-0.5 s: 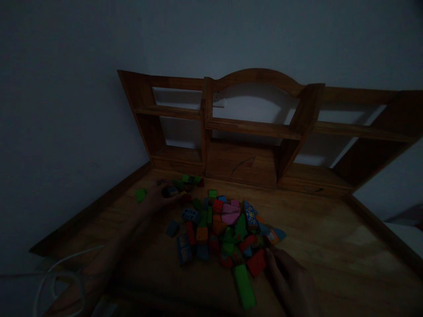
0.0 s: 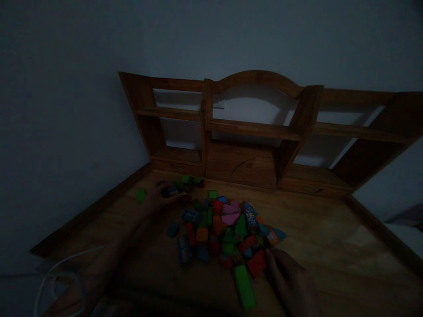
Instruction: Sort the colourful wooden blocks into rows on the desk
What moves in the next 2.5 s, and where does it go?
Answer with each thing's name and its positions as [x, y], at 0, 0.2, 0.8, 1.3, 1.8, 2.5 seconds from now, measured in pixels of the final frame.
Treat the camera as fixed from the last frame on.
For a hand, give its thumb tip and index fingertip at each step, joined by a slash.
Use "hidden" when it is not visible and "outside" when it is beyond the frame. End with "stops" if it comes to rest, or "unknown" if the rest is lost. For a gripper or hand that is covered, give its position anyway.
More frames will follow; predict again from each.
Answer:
blue patterned block: [170, 190] [167, 188] [192, 207] [216, 204] [220, 205] [212, 201]
left hand: [179, 195]/[173, 187] [178, 191]/[173, 184] [201, 200]/[200, 193] [221, 208]/[215, 198] [224, 212]/[217, 199] [218, 204]/[212, 196]

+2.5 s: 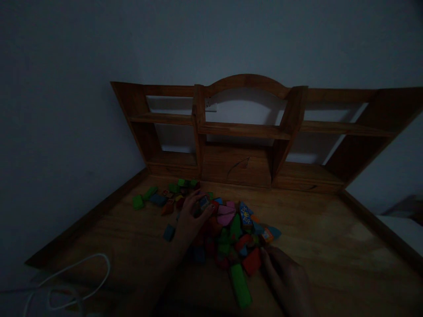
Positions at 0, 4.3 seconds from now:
blue patterned block: [206, 203] [228, 228]
plain blue rectangular block: [158, 200] [197, 212]
left hand: [212, 206]/[207, 198] [196, 219]/[196, 207]

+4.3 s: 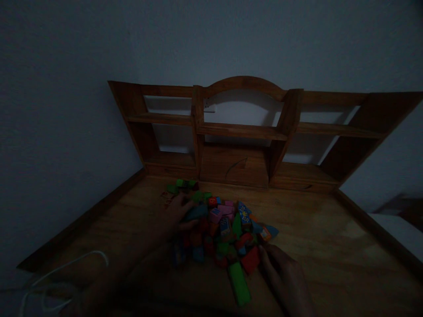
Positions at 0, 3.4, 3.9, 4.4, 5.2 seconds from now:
plain blue rectangular block: [196, 212] [209, 222] stops
green patterned block: [172, 188] hidden [183, 182] [182, 180] [179, 177]
left hand: [195, 218]/[196, 207] [187, 176]/[185, 173] [188, 184]/[184, 180] unknown

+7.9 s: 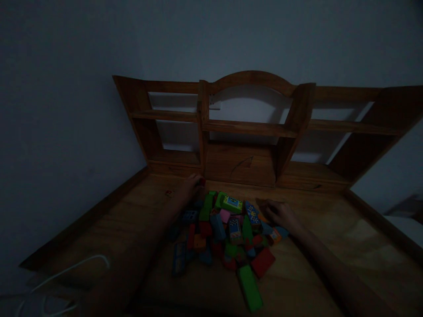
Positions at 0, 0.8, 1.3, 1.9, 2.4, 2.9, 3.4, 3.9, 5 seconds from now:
yellow patterned block: hidden hidden hidden hidden hidden [187, 196] [188, 193] [204, 192] [212, 191]
left hand: [204, 186]/[205, 181] [206, 195]/[209, 192] [183, 208]/[192, 192] [188, 205]/[195, 197] [189, 200]/[195, 193] [192, 200]/[195, 192] [194, 196]/[193, 190] [205, 197]/[205, 188] [210, 191]/[217, 185]

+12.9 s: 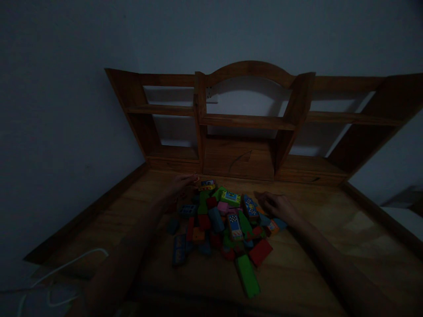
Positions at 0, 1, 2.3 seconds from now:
left hand: [199, 177]/[200, 180] [214, 191]/[216, 184] [188, 198]/[182, 198]

